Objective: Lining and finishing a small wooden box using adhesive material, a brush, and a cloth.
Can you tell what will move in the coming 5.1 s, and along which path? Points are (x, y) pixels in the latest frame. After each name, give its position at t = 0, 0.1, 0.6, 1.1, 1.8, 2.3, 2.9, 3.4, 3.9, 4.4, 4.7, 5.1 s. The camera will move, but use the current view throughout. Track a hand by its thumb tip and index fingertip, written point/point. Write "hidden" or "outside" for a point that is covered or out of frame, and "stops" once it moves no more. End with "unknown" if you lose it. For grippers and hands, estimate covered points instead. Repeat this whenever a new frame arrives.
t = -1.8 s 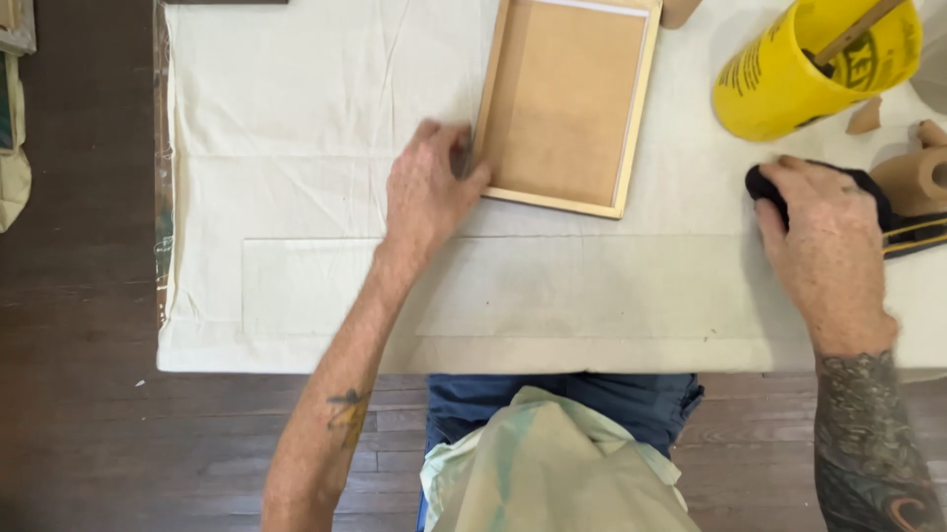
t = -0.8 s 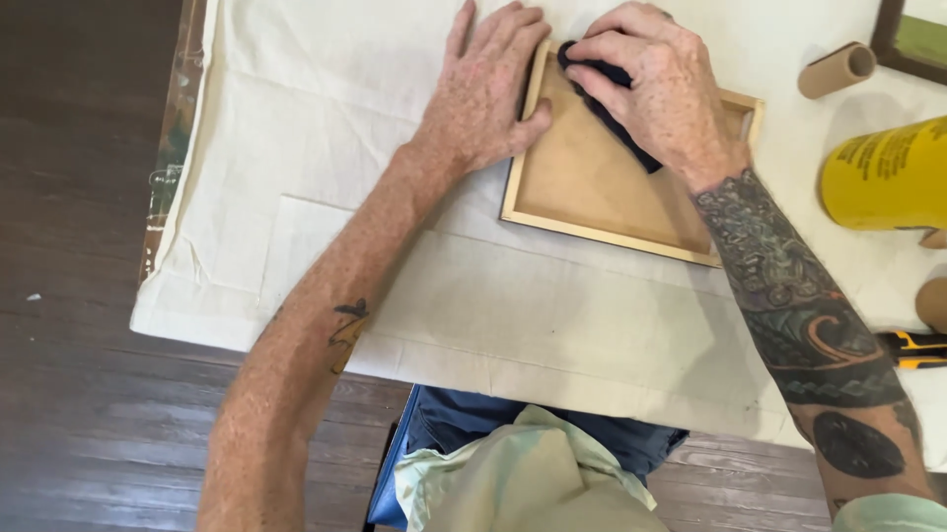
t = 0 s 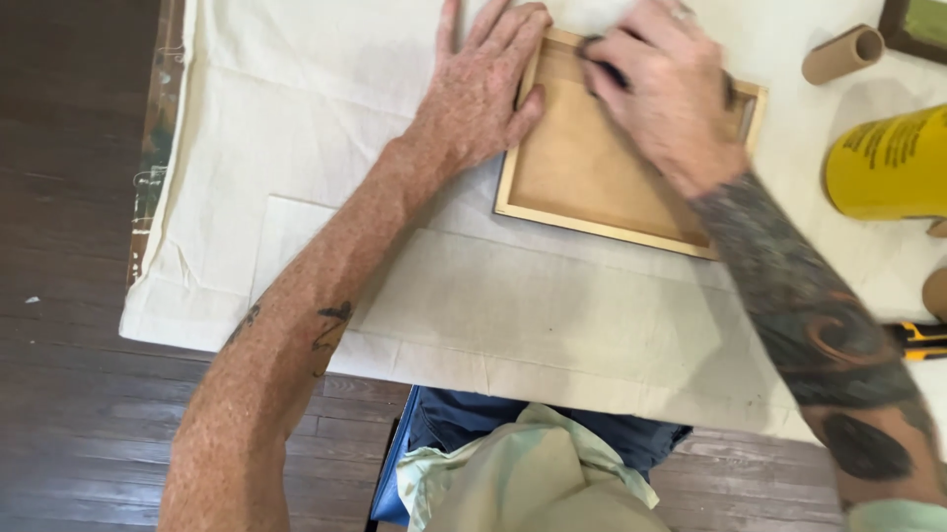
black cloth: (610, 71) (626, 68) (747, 150) (745, 152) (576, 78) (570, 64) (584, 117) (611, 119) (637, 142) (834, 269) (877, 299) (871, 293)
left hand: (543, 94)/(544, 18) (545, 93)/(549, 17) (538, 91)/(549, 21) (535, 95)/(543, 14) (532, 90)/(539, 18) (530, 96)/(538, 19) (539, 85)/(538, 10) (533, 107)/(539, 11) (527, 103)/(540, 6) (539, 98)/(555, 7) (541, 88)/(564, 0) (748, 155)/(803, 67)
right hand: (583, 56)/(589, 60) (557, 53)/(563, 52) (725, 104)/(744, 99) (736, 102)/(742, 90) (547, 45)/(546, 30) (541, 48)/(548, 40) (537, 69)/(541, 51) (578, 56)/(571, 39) (636, 117)/(622, 82) (898, 224)/(902, 197) (927, 281)/outside (872, 390)/(896, 358)

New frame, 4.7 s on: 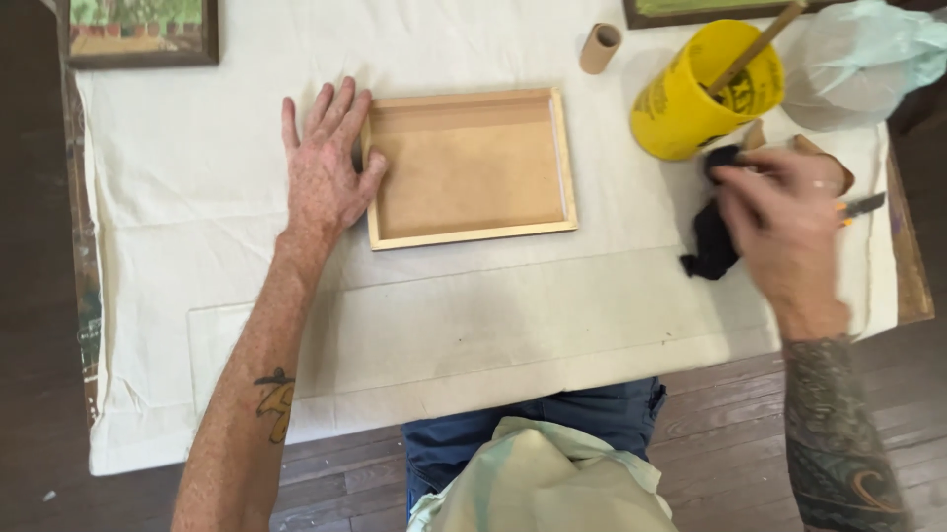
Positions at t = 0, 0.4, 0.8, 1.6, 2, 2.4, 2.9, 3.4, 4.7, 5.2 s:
small roll of brown paper tape: (599, 47) (599, 47) (616, 63) (574, 326) (529, 282) (453, 206) (454, 213) stops
left hand: (378, 158)/(366, 93) (552, 150)/(550, 78) (630, 77)/(626, 51) (535, 323)/(533, 298) (452, 293)/(439, 269) (402, 221)/(396, 228) (393, 239)/(385, 231) (392, 219)/(385, 232) (387, 221)/(385, 224) (386, 216)/(385, 224)
right hand: (722, 194)/(723, 169) (704, 296)/(709, 263) (780, 343)/(783, 320) (552, 367)/(556, 296) (521, 323)/(527, 250) (444, 241)/(442, 179) (449, 247)/(447, 189) (449, 245)/(447, 189) (468, 252)/(453, 201) (471, 251)/(454, 202)

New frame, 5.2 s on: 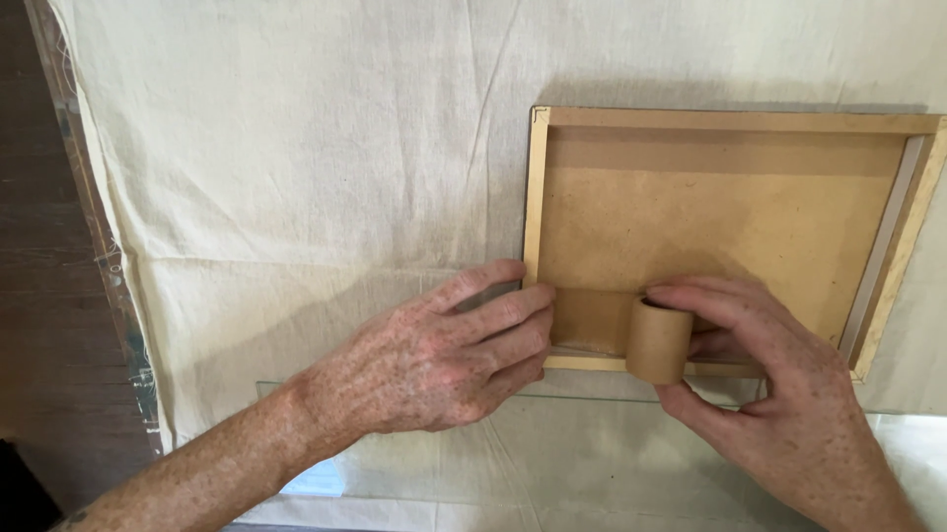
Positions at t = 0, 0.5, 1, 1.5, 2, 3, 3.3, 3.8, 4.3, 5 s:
small roll of brown paper tape: (658, 341) (676, 338) (685, 336) (768, 344) outside outside outside outside outside (940, 378)
left hand: (553, 348)/(542, 342) (550, 354)/(541, 338) (543, 351)/(532, 341) (529, 347)/(531, 347) (543, 363)/(533, 346) (542, 368)/(539, 345) (539, 367)/(535, 347) (542, 369)/(536, 350) (547, 371)/(540, 347) (546, 376)/(546, 345)
right hand: (660, 379)/(655, 298) (682, 379)/(673, 292) (693, 375)/(679, 292) (772, 386)/(769, 296) outside (849, 365)/(873, 339) (853, 355)/(872, 339) (857, 353)/(875, 314) (869, 336)/(876, 325) (849, 370)/(864, 342)

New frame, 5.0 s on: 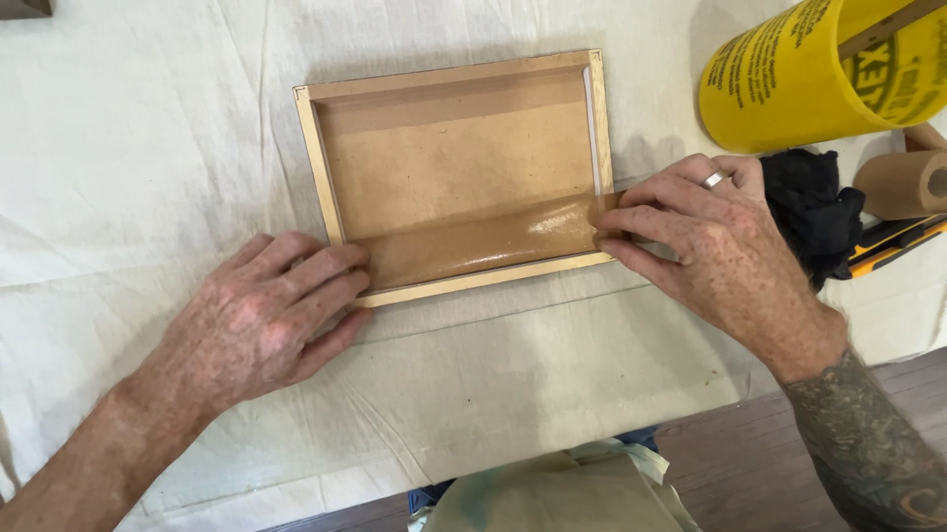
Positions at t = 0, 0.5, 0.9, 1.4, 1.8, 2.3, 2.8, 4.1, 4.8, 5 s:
small roll of brown paper tape: (636, 225) (648, 226) (668, 189) (730, 219) (710, 241) (703, 253) (719, 273) (807, 319) outside outside
left hand: (368, 307)/(362, 280) (456, 222)/(516, 184) (558, 229)/(578, 182) (652, 374)/(674, 316) (682, 397)/(686, 396) (685, 462)/(747, 416) (716, 321)/(731, 274) (813, 298)/(826, 264) outside outside
right hand: (603, 247)/(600, 220) (609, 250)/(627, 218) (660, 225)/(661, 208) (682, 267)/(681, 239) (658, 282)/(648, 233) (673, 283)/(686, 237) (688, 316)/(707, 260) (826, 263)/(841, 241) outside outside

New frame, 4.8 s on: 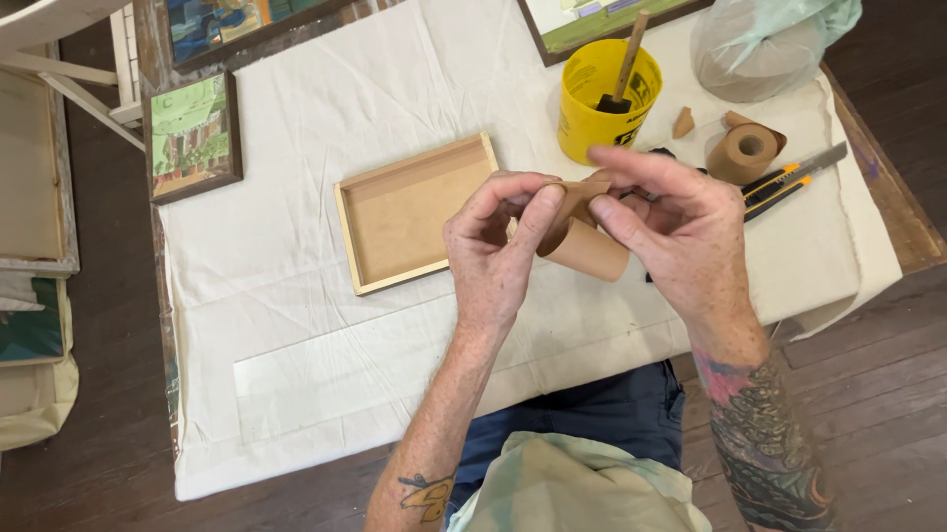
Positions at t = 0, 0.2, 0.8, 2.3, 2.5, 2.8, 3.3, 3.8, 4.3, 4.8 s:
small roll of brown paper tape: (577, 229) (581, 239) (555, 233) (581, 205) (578, 225) (574, 223) (571, 222) (573, 225) (568, 188) (603, 195)
black and orange utility knife: (777, 183) (777, 183) (777, 183) (777, 183) (777, 183) (777, 183) (764, 197) (764, 212) (857, 217) (737, 237)
left hand: (558, 189)/(555, 179) (572, 199)/(566, 186) (528, 204)/(526, 196) (547, 216)/(556, 219) (498, 198)/(502, 199) (562, 218)/(572, 213) (522, 218)/(527, 213) (547, 215)/(537, 196) (520, 159)/(515, 139) (564, 200)/(576, 174)
right hand: (589, 202)/(594, 159) (584, 199)/(589, 175) (656, 187)/(663, 175) (572, 205)/(575, 211) (585, 204)/(587, 208) (581, 207)/(580, 196) (768, 176)/(786, 174) (763, 184)/(822, 173) (867, 207)/(842, 157) (711, 253)/(706, 192)

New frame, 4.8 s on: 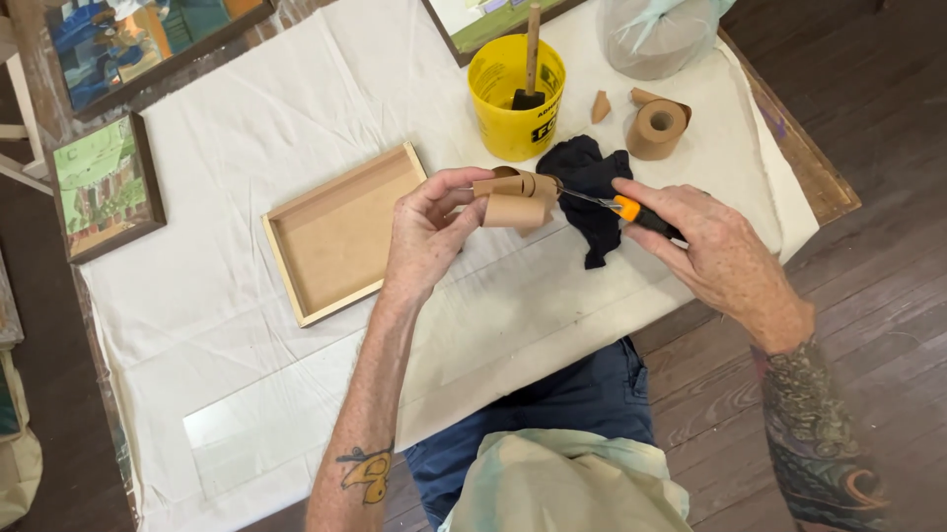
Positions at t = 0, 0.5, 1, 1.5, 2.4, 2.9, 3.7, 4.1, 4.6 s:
small roll of brown paper tape: (522, 194) (523, 197) (526, 193) (525, 207) (535, 215) (532, 215) (533, 216) (532, 214) (509, 169)
black and orange utility knife: (651, 220) (654, 199) (617, 181) (608, 174) (611, 178) (655, 171) (603, 188) (605, 183) (729, 169)
left hand: (486, 204)/(492, 177) (484, 218)/(489, 171) (507, 212)/(514, 189) (501, 216)/(517, 194) (513, 223)/(526, 197) (500, 227)/(501, 187) (509, 221)/(509, 179) (514, 219)/(511, 180) (492, 231)/(512, 189)
right hand: (633, 237)/(618, 178) (640, 221)/(611, 173) (604, 189)/(578, 158) (596, 170)/(569, 157) (594, 183)/(571, 159) (642, 176)/(613, 156) (581, 198)/(557, 167) (579, 204)/(559, 160) (709, 178)/(735, 134)

